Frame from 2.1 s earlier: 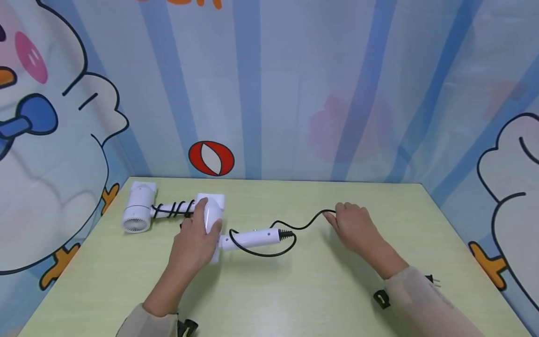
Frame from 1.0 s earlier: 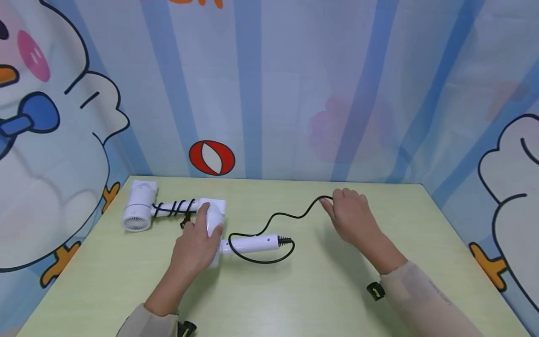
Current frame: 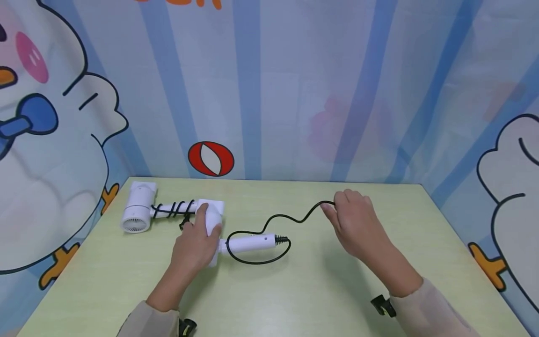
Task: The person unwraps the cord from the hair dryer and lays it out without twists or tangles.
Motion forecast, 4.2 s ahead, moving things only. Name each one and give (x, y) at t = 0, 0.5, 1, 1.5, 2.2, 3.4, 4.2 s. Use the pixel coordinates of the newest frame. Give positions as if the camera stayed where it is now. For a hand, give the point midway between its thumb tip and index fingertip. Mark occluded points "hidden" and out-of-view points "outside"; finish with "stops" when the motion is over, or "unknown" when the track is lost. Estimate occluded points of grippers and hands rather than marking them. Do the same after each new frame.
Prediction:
white hair dryer with black cord: (227, 245) (226, 245) (224, 243) (221, 242) (219, 239) (214, 239) (208, 248)
left hand: (216, 210) (215, 210) (212, 209) (209, 208) (206, 205) (201, 205) (196, 214)
right hand: (327, 209) (329, 219) (336, 235) (331, 253) (327, 278) (349, 274) (372, 241)

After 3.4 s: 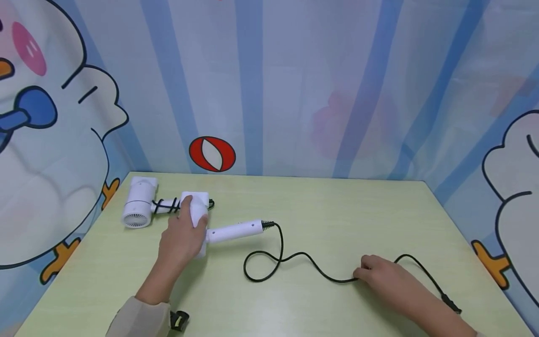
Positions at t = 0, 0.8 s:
white hair dryer with black cord: (216, 235) (210, 245)
right hand: (351, 271) (374, 238)

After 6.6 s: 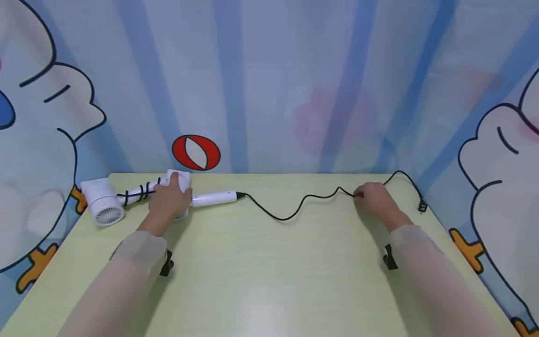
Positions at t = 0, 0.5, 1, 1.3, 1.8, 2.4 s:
left hand: (187, 180) (197, 191) (197, 231) (172, 206) (131, 183) (130, 189)
right hand: (347, 193) (331, 196) (313, 234) (307, 240) (300, 264) (302, 269)

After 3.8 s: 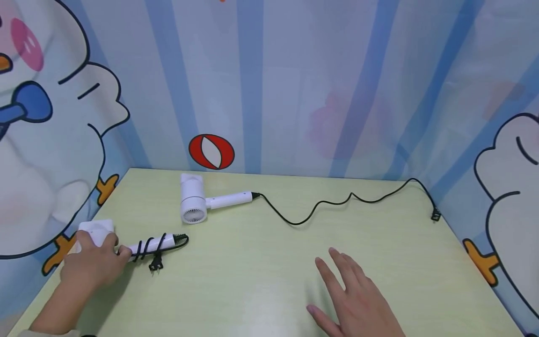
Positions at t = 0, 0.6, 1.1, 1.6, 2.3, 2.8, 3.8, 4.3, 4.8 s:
white hair dryer with black cord: (136, 250) (196, 273) (261, 278) (268, 275) (262, 273) (262, 273) (241, 264) (244, 270) (242, 269)
left hand: (132, 237) (194, 257) (252, 259) (256, 245) (248, 240) (250, 236) (231, 228) stops
right hand: (308, 273) (309, 273) (309, 272) (299, 275) (280, 287) (280, 288) (321, 272) (320, 262) (310, 261)

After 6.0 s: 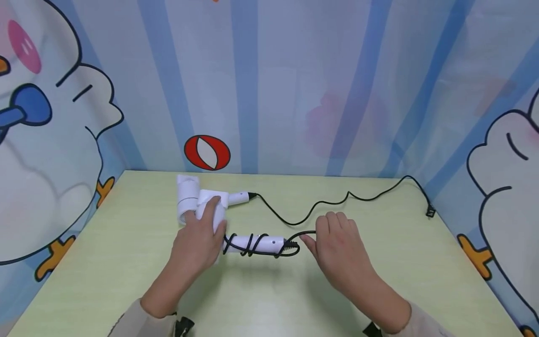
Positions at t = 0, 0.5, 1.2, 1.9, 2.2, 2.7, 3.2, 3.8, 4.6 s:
right hand: (309, 233) (307, 244) (307, 263) (312, 255) (313, 250) (315, 244) (319, 226) (321, 219) (314, 226)

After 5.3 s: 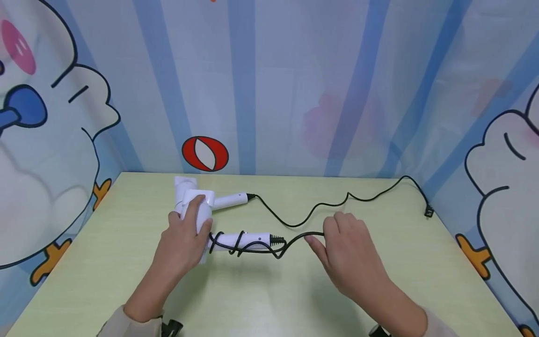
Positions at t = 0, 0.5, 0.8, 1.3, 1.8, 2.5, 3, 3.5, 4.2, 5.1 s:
right hand: (314, 236) (308, 257) (307, 257) (306, 254) (308, 249) (311, 236) (312, 230) (316, 223) (320, 213) (320, 217)

